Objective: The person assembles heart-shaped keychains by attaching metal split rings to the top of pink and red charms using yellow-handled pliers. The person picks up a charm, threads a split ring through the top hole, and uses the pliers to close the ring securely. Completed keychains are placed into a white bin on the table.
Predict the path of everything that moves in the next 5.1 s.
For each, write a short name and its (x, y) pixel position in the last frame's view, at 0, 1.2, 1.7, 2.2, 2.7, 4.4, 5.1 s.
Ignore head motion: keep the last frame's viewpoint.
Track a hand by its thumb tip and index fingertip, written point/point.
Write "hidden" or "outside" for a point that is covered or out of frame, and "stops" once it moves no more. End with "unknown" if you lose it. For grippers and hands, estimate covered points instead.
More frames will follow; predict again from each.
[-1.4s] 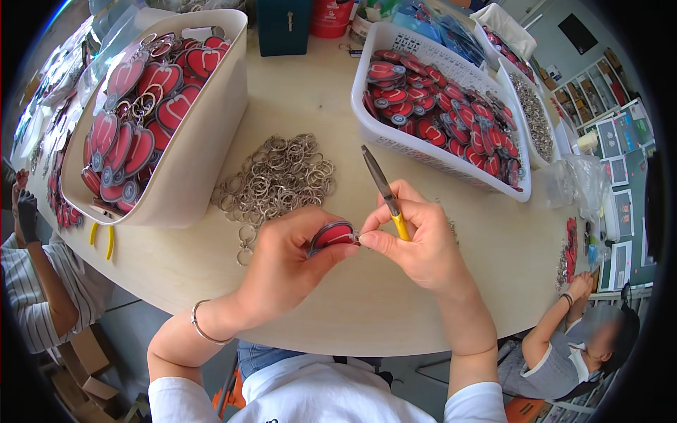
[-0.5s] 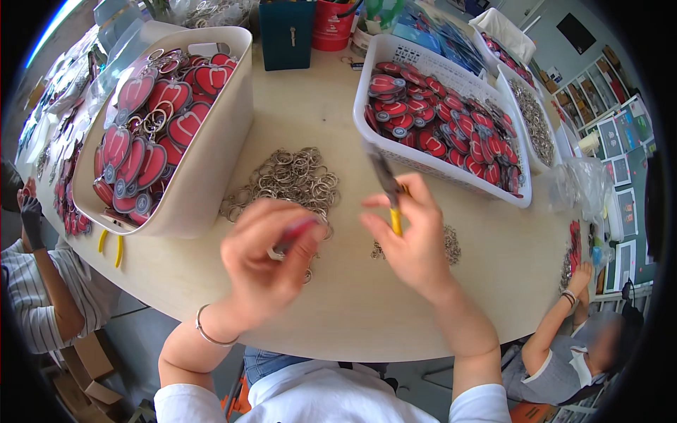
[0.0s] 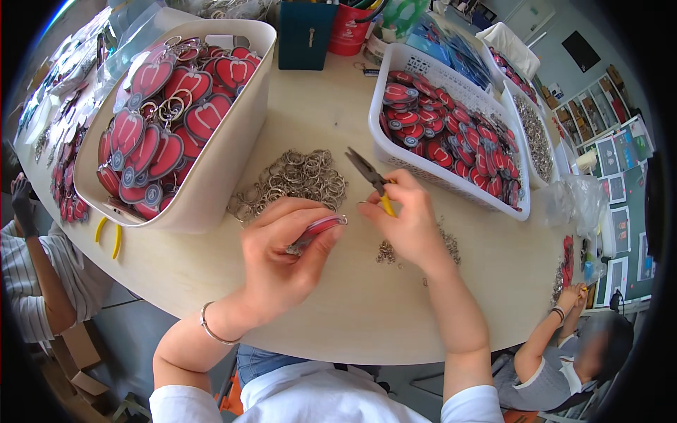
yellow-handled pliers: (378, 183) (452, 233) (465, 260) (405, 310) (401, 319) (454, 198) (409, 247)
red heart charm: (316, 231) (352, 278) (348, 289) (337, 303) (333, 308) hidden hidden
red heart charm: hidden hidden hidden hidden hidden (431, 190) (353, 237)
metal split ring with chain: hidden (397, 266) (396, 277) (361, 301) (358, 290) hidden hidden
left hand: (336, 231)/(333, 218) (359, 274)/(367, 266) (344, 282)/(359, 268) (333, 298)/(346, 298) (327, 307)/(343, 304) (329, 222)/(339, 206) (367, 234)/(367, 230)
right hand: (362, 211)/(372, 203) (391, 277)/(399, 264) (403, 296)/(412, 279) (389, 325)/(415, 319) (388, 329)/(411, 327) (419, 201)/(429, 189) (399, 271)/(408, 265)

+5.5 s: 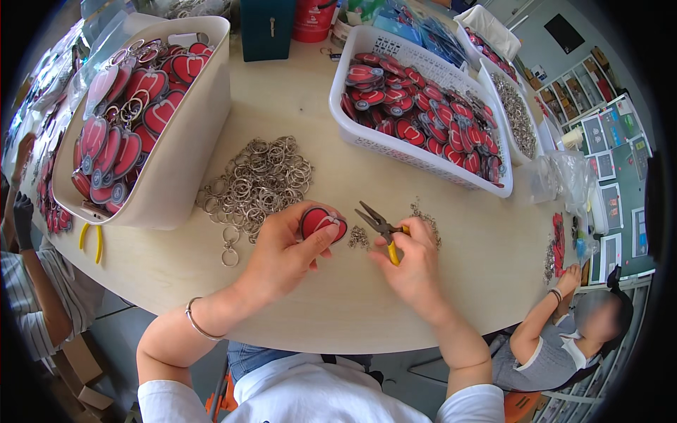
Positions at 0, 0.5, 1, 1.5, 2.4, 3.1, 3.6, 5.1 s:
yellow-handled pliers: (384, 228) (379, 229) (387, 217) (385, 215) (410, 256) (405, 99) (323, 109) (430, 206)
red heart charm: (322, 224) (326, 231) (335, 248) (337, 250) (333, 270) (338, 269) (355, 294) (326, 254)
left hand: (337, 228)/(337, 222) (339, 251)/(347, 240) (346, 262)/(349, 240) (348, 265)/(343, 244) (332, 267)/(344, 250) (338, 270)/(349, 260) (334, 295)/(358, 277) (340, 261)/(344, 246)
right hand: (375, 254)/(386, 246) (364, 255)/(379, 251) (366, 253)/(374, 247) (361, 253)/(367, 249) (357, 267)/(365, 263) (403, 118)/(413, 107) (327, 126)/(328, 126) (389, 238)/(403, 226)

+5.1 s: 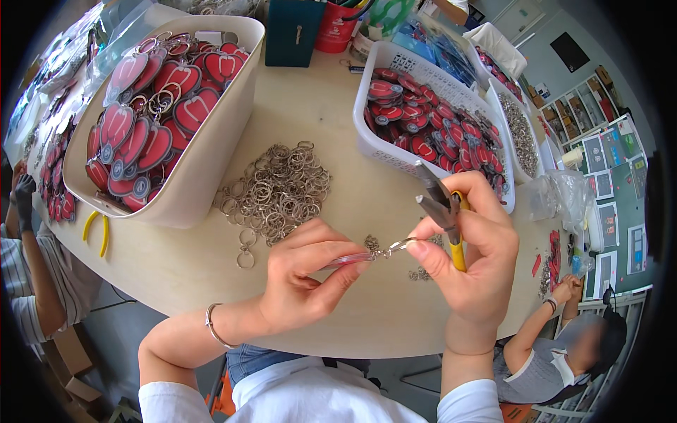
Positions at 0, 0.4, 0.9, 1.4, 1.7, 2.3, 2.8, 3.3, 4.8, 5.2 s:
yellow-handled pliers: (449, 219) (455, 228) (408, 301) (393, 308) (393, 314) (386, 328) (387, 324) (395, 331) (400, 315) (401, 312)
red heart charm: (347, 260) (346, 261) (339, 294) (333, 299) (331, 304) (323, 316) (324, 320) (329, 321) (345, 323) (349, 315)
metal split ring with chain: (402, 244) (407, 253) (369, 278) (366, 287) (364, 292) (360, 301) hidden hidden hidden hidden
left hand: (359, 267)/(365, 253) (359, 267)/(361, 254) (327, 288)/(353, 276) (333, 296)/(352, 283) (334, 296)/(354, 290) (330, 309)/(348, 304) (326, 311)/(351, 311) (326, 309)/(354, 312) (348, 313)/(369, 305) (346, 306)/(366, 297)
right hand: (411, 246)/(424, 237) (414, 257)/(430, 248) (382, 324)/(412, 313) (374, 329)/(400, 322) (375, 332)/(400, 325) (379, 336)/(402, 332) (380, 332)/(397, 324) (387, 340)/(413, 336) (400, 315)/(404, 308) (388, 321)/(412, 316)

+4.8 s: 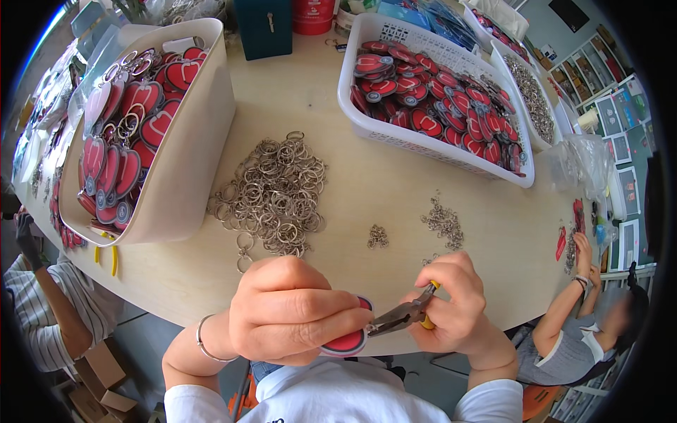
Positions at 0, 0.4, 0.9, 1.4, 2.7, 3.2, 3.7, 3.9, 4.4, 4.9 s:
yellow-handled pliers: (410, 313) (412, 309) (412, 312) (411, 313) (394, 202) (407, 203) (401, 207) (414, 202) (366, 229) (430, 204)
red heart charm: (346, 328) (349, 320) (352, 314) (347, 310) (107, 104) stops
red heart charm: hidden hidden hidden hidden hidden hidden (374, 116) (352, 203) (312, 189) (347, 226)
left hand: (347, 318)/(365, 312) (342, 312)/(361, 303) (338, 306)/(363, 294) (335, 298)/(360, 293) (264, 145)/(266, 105) (404, 102)/(404, 99) (363, 128)/(367, 129) (349, 213)/(347, 198) (319, 198)/(311, 177) (351, 231)/(350, 219)
right hand: (412, 312)/(415, 306) (398, 319)/(424, 314) (403, 347)/(422, 333) (402, 347)/(426, 337) (385, 233)/(394, 221) (393, 230)/(404, 224) (389, 235)/(395, 227) (393, 232)/(400, 223) (365, 255)/(370, 247) (392, 248)/(400, 235)

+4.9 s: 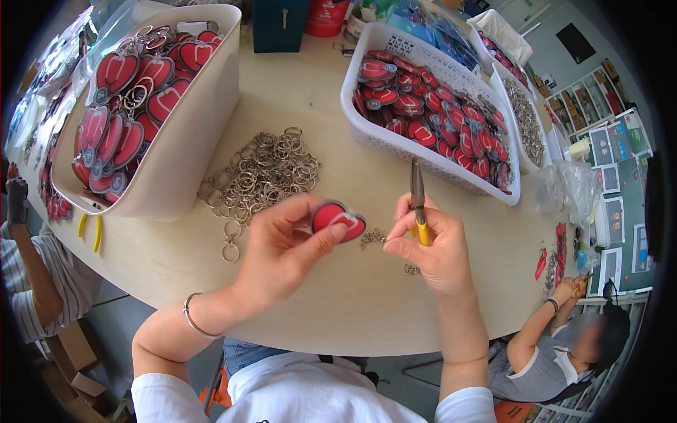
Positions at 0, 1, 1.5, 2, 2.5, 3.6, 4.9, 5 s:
yellow-handled pliers: (419, 209) (407, 232) (370, 165) (350, 147) (451, 164) (454, 164) (391, 291) (391, 295)
red heart charm: (337, 222) (346, 262) (301, 223) (308, 222) (339, 236) (347, 249) (327, 258) (326, 260)
metal split ring with chain: hidden hidden hidden (328, 179) (377, 214) (377, 213) (330, 297) (328, 300)
left hand: (340, 227)/(340, 216) (349, 265)/(353, 253) (314, 222)/(312, 210) (303, 217)/(308, 203) (325, 233)/(335, 222) (325, 245)/(342, 230) (301, 271)/(334, 258) (309, 271)/(332, 265)
right hand: (378, 248)/(387, 237) (358, 260)/(373, 252) (340, 189)/(349, 188) (333, 179)/(344, 175) (384, 213)/(395, 204) (385, 212)/(397, 205) (377, 303)/(407, 301) (381, 307)/(405, 301)

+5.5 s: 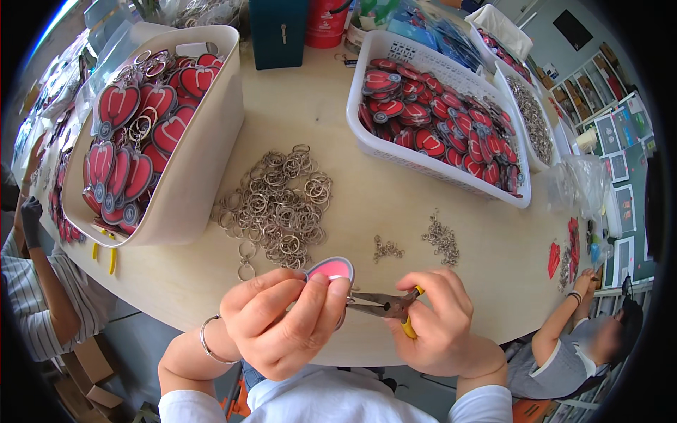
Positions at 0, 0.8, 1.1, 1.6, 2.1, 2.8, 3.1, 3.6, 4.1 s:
yellow-handled pliers: (395, 307) (387, 308) (390, 311) (393, 313) (486, 137) (444, 224) (402, 221) (422, 209) (395, 233)
red heart charm: (330, 275) (328, 273) (330, 279) (332, 279) (228, 212) (112, 111) stops
red heart charm: hidden hidden hidden hidden hidden (386, 243) (342, 228) (338, 227) (343, 230)
left hand: (311, 288)/(338, 283) (308, 285)/(335, 280) (317, 287)/(338, 289) (321, 291)/(341, 293) (90, 71)/(94, 44) (395, 253)/(396, 241) (351, 228)/(352, 231) (346, 226)/(346, 228) (352, 232)/(352, 235)
right hand: (394, 321)/(406, 314) (382, 321)/(396, 317) (387, 324)/(399, 317) (387, 324)/(405, 323) (467, 160)/(484, 158) (410, 246)/(409, 238) (396, 248)/(403, 239) (407, 232)/(414, 229) (392, 256)/(401, 251)

